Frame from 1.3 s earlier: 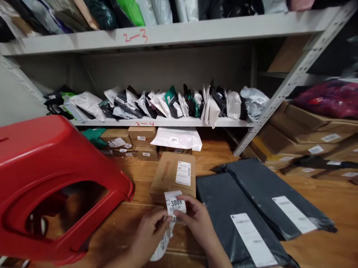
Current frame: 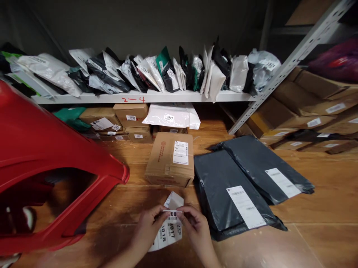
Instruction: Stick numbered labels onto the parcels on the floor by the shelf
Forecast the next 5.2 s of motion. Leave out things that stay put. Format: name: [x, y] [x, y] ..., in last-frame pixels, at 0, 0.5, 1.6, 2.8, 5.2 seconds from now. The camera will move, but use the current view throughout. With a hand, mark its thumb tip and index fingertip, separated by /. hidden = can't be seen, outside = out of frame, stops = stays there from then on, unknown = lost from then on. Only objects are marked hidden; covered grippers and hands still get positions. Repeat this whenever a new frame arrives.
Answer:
strip of numbered labels: [168, 229] [166, 234] [165, 238] outside outside
label numbered 3008: [173, 215] [175, 180] [180, 181] stops
label numbered 3009: hidden [170, 225] [169, 228] [225, 248] outside
left hand: [169, 210]/[170, 218] [164, 224]/[155, 235] [163, 227]/[154, 239] [229, 252]/[225, 264] unknown
right hand: [177, 212]/[174, 212] [178, 179]/[178, 182] [178, 182]/[177, 190] [240, 252]/[237, 250] outside

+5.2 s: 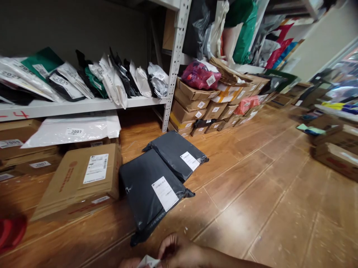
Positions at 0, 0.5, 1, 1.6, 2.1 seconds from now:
strip of numbered labels: [148, 263] [122, 252] [101, 242] [65, 229] [86, 216]
brown cardboard box with red print: [83, 181] [83, 181] [83, 181] [92, 179] [118, 169]
dark grey mailer bag: [151, 190] [151, 190] [151, 190] [148, 187] [160, 185]
label numbered 3008: [101, 199] [101, 199] [101, 199] [106, 199] [127, 188]
label numbered 3009: [151, 261] [192, 178] hidden hidden hidden
right hand: outside/[157, 265] [194, 176]/[196, 177] [192, 171]/[194, 172] [124, 178]/[135, 159] [166, 179]/[165, 165]

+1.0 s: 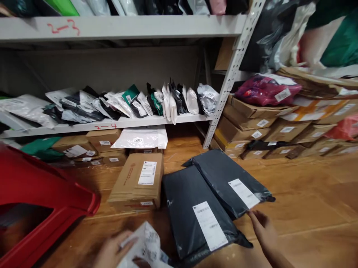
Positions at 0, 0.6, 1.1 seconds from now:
strip of numbered labels: [145, 247] [122, 217] [136, 214]
brown cardboard box with red print: [139, 181] [141, 180] [162, 177]
dark grey mailer bag: [197, 214] [189, 207] [202, 210]
label numbered 3008: [147, 203] [149, 203] [168, 200]
left hand: [136, 240]/[135, 244] [114, 204]/[121, 184] [133, 194]/[148, 182]
right hand: [247, 209]/[249, 210] [166, 188]/[176, 172] [211, 206]/[208, 188]

